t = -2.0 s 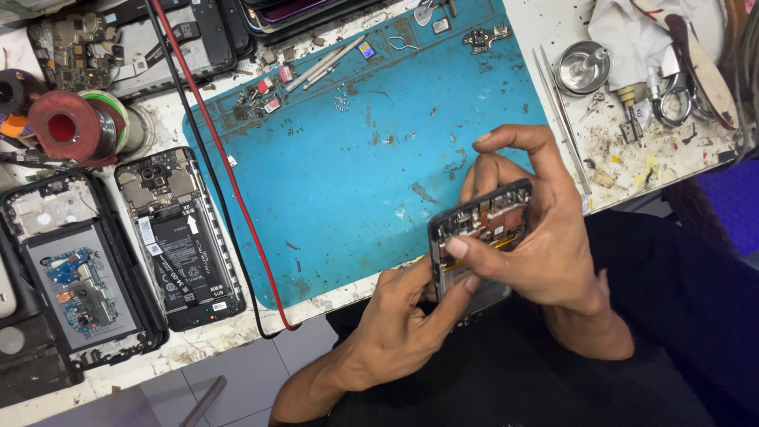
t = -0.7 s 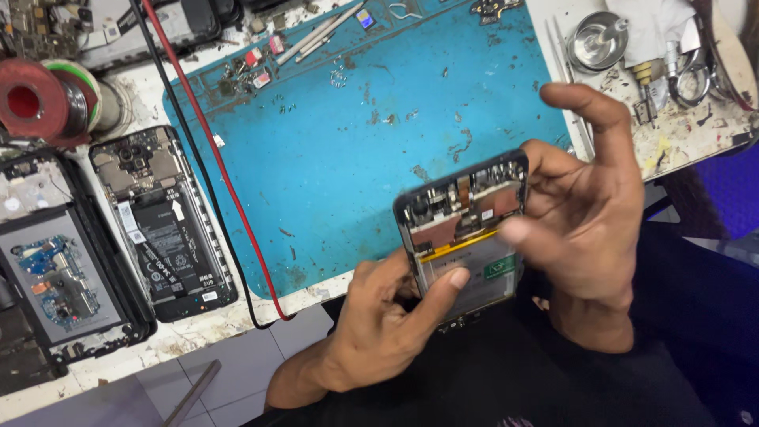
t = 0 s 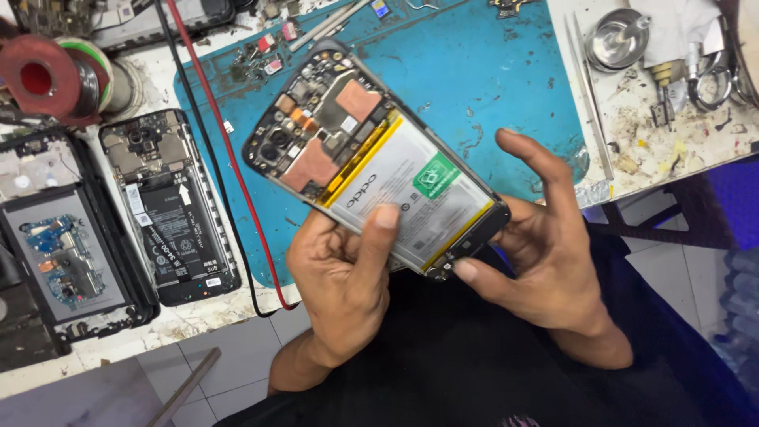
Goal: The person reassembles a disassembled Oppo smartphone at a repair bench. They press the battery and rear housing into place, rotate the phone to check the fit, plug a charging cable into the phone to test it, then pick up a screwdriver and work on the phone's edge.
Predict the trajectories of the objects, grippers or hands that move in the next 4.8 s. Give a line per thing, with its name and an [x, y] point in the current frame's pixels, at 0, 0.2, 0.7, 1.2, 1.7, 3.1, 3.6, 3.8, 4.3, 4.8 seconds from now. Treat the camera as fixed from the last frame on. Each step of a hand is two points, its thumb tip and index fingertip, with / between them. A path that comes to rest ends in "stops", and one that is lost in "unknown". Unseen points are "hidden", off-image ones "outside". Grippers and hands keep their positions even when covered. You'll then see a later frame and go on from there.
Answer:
opened Oppo smartphone with exposed battery: [375, 163] [373, 166] [326, 207] [263, 148] [322, 81] hidden hidden hidden [467, 75] [721, 99]
left hand: [384, 215]/[385, 191] [381, 222]/[379, 196] [361, 250]/[320, 191] [323, 205]/[298, 160] [377, 163]/[363, 116] unknown
right hand: [460, 264]/[512, 133] [453, 260]/[505, 140] [455, 258]/[492, 157] [622, 224]/[613, 222] [666, 162]/[678, 158] outside outside outside outside outside

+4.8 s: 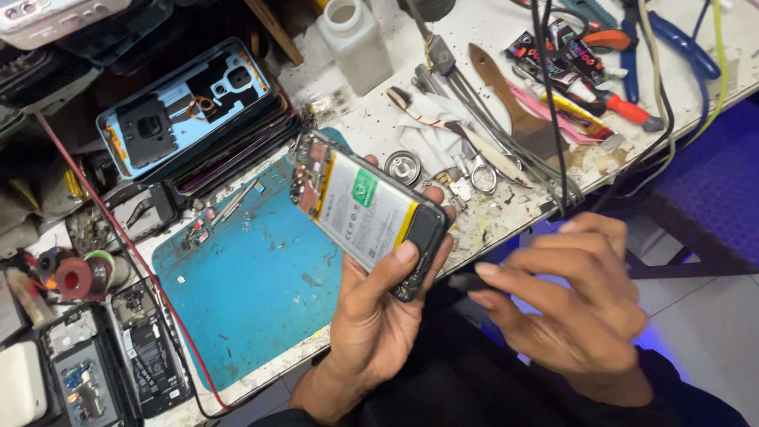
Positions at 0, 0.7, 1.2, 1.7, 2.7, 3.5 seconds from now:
opened Oppo smartphone with exposed battery: [368, 213] [349, 222] [322, 223] [333, 208] [353, 191] [363, 185]
black charging cable: [472, 282] [442, 270] [445, 253] [447, 229] hidden hidden
left hand: [412, 252]/[375, 171] [403, 254]/[354, 181] [411, 249]/[342, 180] [423, 229]/[371, 169] [433, 200]/[393, 161] [433, 193]/[393, 157]
right hand: [473, 287]/[498, 268] [443, 278]/[455, 257] [445, 263]/[450, 246] [449, 240]/[456, 224] [434, 215]/[427, 182] [440, 211]/[431, 174]

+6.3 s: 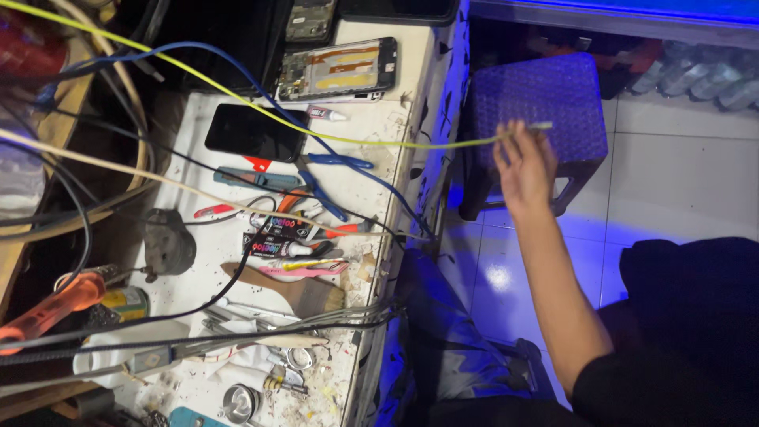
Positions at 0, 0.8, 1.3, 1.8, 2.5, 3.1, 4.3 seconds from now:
yellow-green charging cable: [338, 140] [403, 172] [399, 169] [381, 154] [388, 220] [380, 238] [431, 236]
smartphone in a black rugged case: [397, 9] [397, 9] outside outside [466, 58] [359, 7] [391, 132]
right hand: [519, 106]/[519, 103] [521, 83]/[515, 71] [554, 164]/[547, 149] [555, 134]/[569, 122] [573, 140]/[567, 136] [481, 128]/[478, 131] [505, 190]/[532, 174]

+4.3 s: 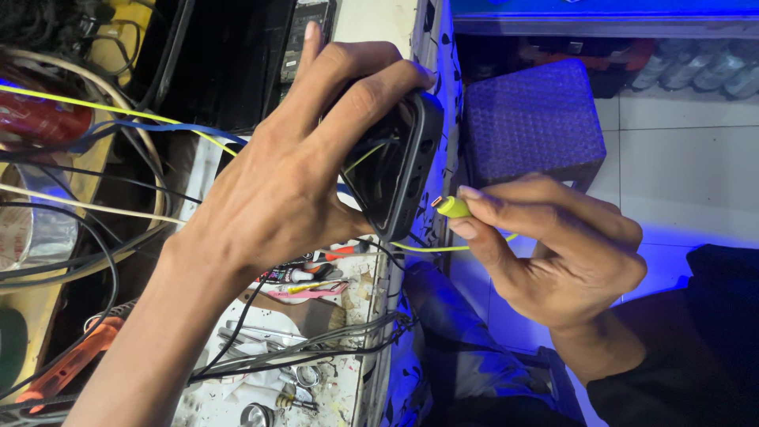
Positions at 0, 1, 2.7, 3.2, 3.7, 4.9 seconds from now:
yellow-green charging cable: [415, 249] [382, 264] hidden hidden hidden hidden
smartphone in a black rugged case: [379, 154] [294, 134] hidden hidden hidden hidden
left hand: [360, 227]/[419, 76] [351, 156]/[383, 94] unknown
right hand: [459, 206]/[477, 191] [415, 182]/[418, 166] unknown

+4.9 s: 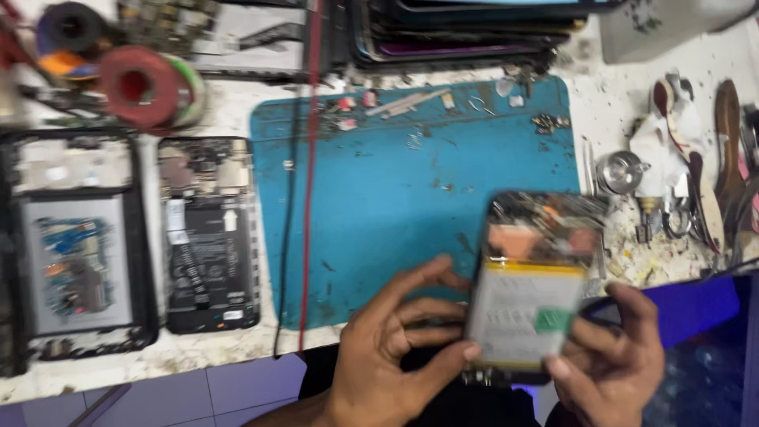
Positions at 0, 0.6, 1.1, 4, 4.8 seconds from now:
opened Oppo smartphone with exposed battery: [531, 288] [640, 287] [477, 221] [463, 211] [463, 211]
white wiping cloth: [670, 142] [670, 142] [670, 142] hidden [712, 209]
left hand: [473, 357]/[441, 267] [363, 361]/[365, 335] [451, 331]/[428, 269] [272, 215]/[265, 214] [232, 257]/[228, 271]
right hand: [559, 349]/[608, 278] [650, 343]/[662, 301] [517, 291]/[553, 248] [613, 244]/[641, 238] [665, 245]/[701, 251]

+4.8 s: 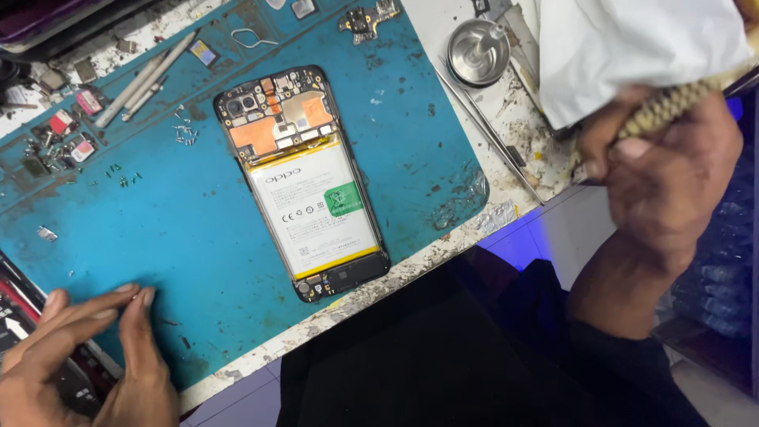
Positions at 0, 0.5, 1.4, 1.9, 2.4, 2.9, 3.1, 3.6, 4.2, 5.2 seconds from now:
screwdriver with cream patterned handle: [664, 109] [628, 142] [567, 198] [587, 164] [484, 291] [466, 348] [455, 342] [504, 289] [464, 250] [533, 159]
small gray magnet block: hidden hidden hidden hidden [400, 287] [341, 313] [349, 317] [331, 315] [376, 317] [460, 177]
white wiping cloth: [634, 50] [564, 54] stops
left hand: [125, 310]/[122, 328] [134, 313]/[137, 331] [178, 292]/[142, 300] [177, 293]/[131, 291] [358, 356]/[292, 290] [338, 326]/[315, 280] [341, 326]/[320, 281] [333, 315]/[323, 283] [365, 330]/[364, 300] [215, 271]/[158, 260]

